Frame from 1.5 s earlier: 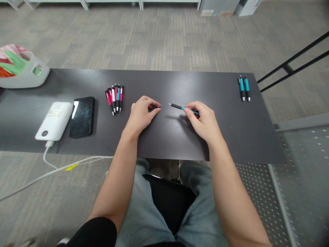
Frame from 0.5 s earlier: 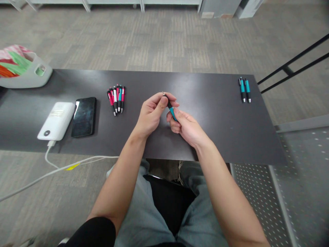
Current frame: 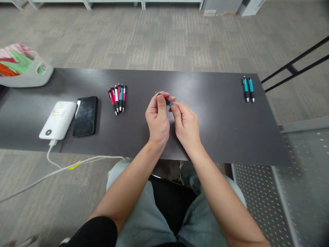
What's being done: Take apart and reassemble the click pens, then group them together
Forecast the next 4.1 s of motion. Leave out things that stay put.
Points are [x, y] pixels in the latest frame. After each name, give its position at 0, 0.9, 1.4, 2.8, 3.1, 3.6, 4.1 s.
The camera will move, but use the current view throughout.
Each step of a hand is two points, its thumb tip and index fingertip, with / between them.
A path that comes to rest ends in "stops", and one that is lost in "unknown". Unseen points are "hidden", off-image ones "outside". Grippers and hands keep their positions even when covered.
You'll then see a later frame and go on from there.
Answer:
teal pen barrel: [173, 106] [178, 106] [184, 106] [183, 110] [182, 108] [188, 109] [196, 107]
black pen grip section: [164, 99] [164, 99] [172, 102] [172, 101] [171, 100] [160, 94] [162, 100]
white ink refill: hidden hidden hidden hidden hidden [173, 102] [184, 100]
small pen spring: hidden hidden hidden hidden hidden [170, 100] [181, 99]
left hand: [161, 95]/[169, 98] [169, 92]/[166, 97] [170, 96]/[167, 97] [177, 102]/[173, 102] [177, 101]/[171, 102] [163, 91]/[160, 94] [163, 103]/[165, 95]
right hand: [170, 109]/[168, 112] [172, 107]/[172, 104] [177, 107]/[175, 106] [175, 110]/[177, 107] [175, 110]/[175, 110] [178, 107]/[176, 107] [188, 104]/[186, 105]

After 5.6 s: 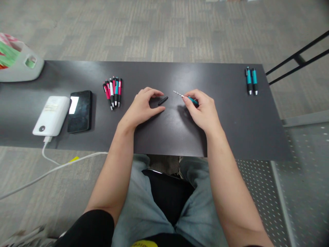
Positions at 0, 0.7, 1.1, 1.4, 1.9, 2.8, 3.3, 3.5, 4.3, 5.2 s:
teal pen barrel: [193, 101] [180, 101] hidden hidden hidden hidden [182, 102] [190, 101] [191, 102] [192, 102]
white ink refill: [179, 94] [169, 96] [158, 98] [159, 98] [165, 95] [168, 92] [169, 97] [176, 95] stops
small pen spring: [177, 93] [166, 95] [155, 97] [157, 97] [162, 93] [165, 91] [164, 95] [166, 94] hidden [167, 104]
small pen tip cone: hidden [148, 107] [152, 106] [154, 105] [158, 103] stops
left hand: [164, 109]/[165, 97] [156, 115]/[154, 100] [152, 107]/[152, 105] [150, 101]/[153, 100] [158, 106]/[162, 101] [157, 105]/[160, 97] [165, 96]/[164, 95] [164, 97]/[165, 95] [167, 103]/[171, 100] [166, 103]/[165, 95]
right hand: [183, 99]/[183, 100] [169, 103]/[171, 103] [160, 103]/[160, 104] [163, 100]/[161, 104] [168, 98]/[167, 102] [170, 96]/[169, 99] [174, 99]/[171, 104] [180, 98]/[179, 103] [183, 98]/[181, 103] [183, 99]/[181, 102]

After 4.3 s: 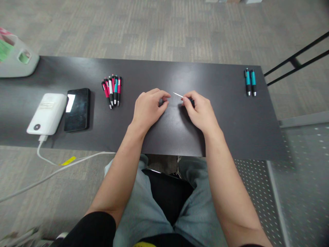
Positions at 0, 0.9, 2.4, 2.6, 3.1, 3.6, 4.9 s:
teal pen barrel: [192, 102] [193, 102] [186, 107] [184, 107] [181, 104] [177, 103] [191, 94]
white ink refill: [179, 95] [179, 96] [175, 104] [173, 103] stops
left hand: [167, 103]/[171, 99] [166, 102]/[165, 95] [171, 108]/[165, 110] [162, 112]/[158, 96] [163, 112]/[163, 98] [159, 109]/[162, 99] [159, 109]/[160, 99]
right hand: [183, 98]/[182, 103] [184, 99]/[182, 102] [179, 107]/[174, 107] [176, 109]/[174, 107] [173, 106]/[170, 103] [168, 104]/[166, 103] [184, 102]/[181, 91]

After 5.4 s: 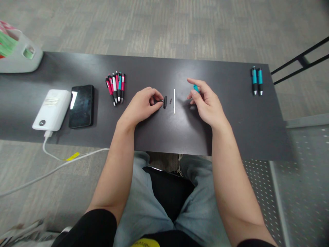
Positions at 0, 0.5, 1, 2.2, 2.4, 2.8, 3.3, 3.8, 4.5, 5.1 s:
teal pen barrel: [197, 89] [194, 94] [192, 99] [189, 93] [186, 97] [201, 76] [238, 66] [283, 72] [196, 104] [207, 96]
white ink refill: [174, 101] [174, 101] [174, 101] [174, 101] [174, 101] [174, 101] [180, 101] [197, 104] [170, 64] [180, 90]
left hand: [161, 104]/[163, 101] [160, 101]/[163, 94] [161, 99]/[162, 95] [163, 96]/[161, 94] [163, 97]/[162, 94] [165, 96]/[164, 96] [180, 113]/[175, 110] [181, 106]/[181, 109] [159, 79]/[160, 79] [168, 87]/[166, 89]
right hand: [191, 92]/[187, 81] [191, 97]/[187, 92] [192, 101]/[192, 98] [184, 94]/[182, 95] [183, 96]/[182, 99] [205, 85]/[208, 78] [227, 78]/[234, 62] [261, 103]/[282, 72] [191, 110]/[193, 104] [205, 101]/[203, 95]

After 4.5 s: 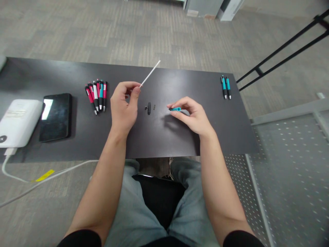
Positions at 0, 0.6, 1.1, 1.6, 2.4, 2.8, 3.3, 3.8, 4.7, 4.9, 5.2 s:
teal pen barrel: [176, 109] [184, 102] [177, 105] [168, 107] [169, 100] [176, 96] [179, 100] [176, 105] stops
white ink refill: [150, 73] [161, 97] [160, 101] [151, 95] [160, 87] [169, 79] [167, 88] [160, 98] stops
small pen spring: [154, 107] [154, 107] [154, 107] [154, 107] hidden hidden [154, 93] [151, 93] stops
left hand: [140, 87]/[142, 87] [148, 94]/[147, 96] [156, 100]/[154, 97] [155, 93]/[150, 90] [159, 104]/[154, 100] [158, 107]/[153, 106] [155, 94]/[153, 95] [150, 91]/[150, 92] [151, 92]/[151, 93] [149, 91]/[150, 92] [149, 90]/[149, 91]
right hand: [172, 114]/[173, 109] [183, 106]/[182, 100] [177, 108]/[173, 103] [166, 110]/[166, 105] [169, 105]/[167, 100] [175, 103]/[174, 97] [175, 104]/[176, 100] [173, 107]/[171, 105] stops

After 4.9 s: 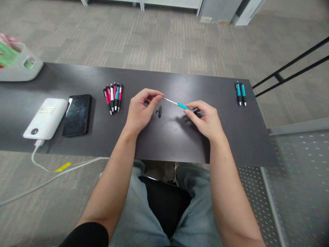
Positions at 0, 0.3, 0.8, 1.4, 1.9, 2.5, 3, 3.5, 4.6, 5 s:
teal pen barrel: [188, 110] [188, 110] [184, 111] [184, 106] [186, 108] [188, 110] [183, 110] [181, 109] [184, 112] [182, 113]
black pen grip section: [160, 111] [160, 111] [160, 111] [160, 111] [161, 97] [159, 99] [167, 105] [168, 105] [170, 107] [170, 108]
white ink refill: [171, 101] [171, 102] [171, 105] [179, 93] [175, 98] [173, 102] hidden hidden hidden hidden
small pen spring: [163, 97] [163, 97] [168, 103] [178, 90] [173, 96] [169, 101] hidden hidden hidden hidden
left hand: [163, 96]/[163, 96] [163, 95]/[162, 96] [170, 102]/[169, 101] [165, 117]/[161, 102] [164, 104]/[162, 93] [157, 94]/[156, 95] [166, 102]/[165, 101] [169, 105]/[164, 102] [171, 108]/[165, 103] [171, 108]/[166, 104]
right hand: [184, 112]/[183, 110] [184, 112]/[183, 110] [179, 114]/[179, 113] [180, 110]/[181, 106] [181, 110]/[180, 107] [182, 111]/[180, 108] [178, 112]/[175, 109] [178, 112]/[177, 110] [174, 115]/[177, 112] [176, 114]/[176, 117]

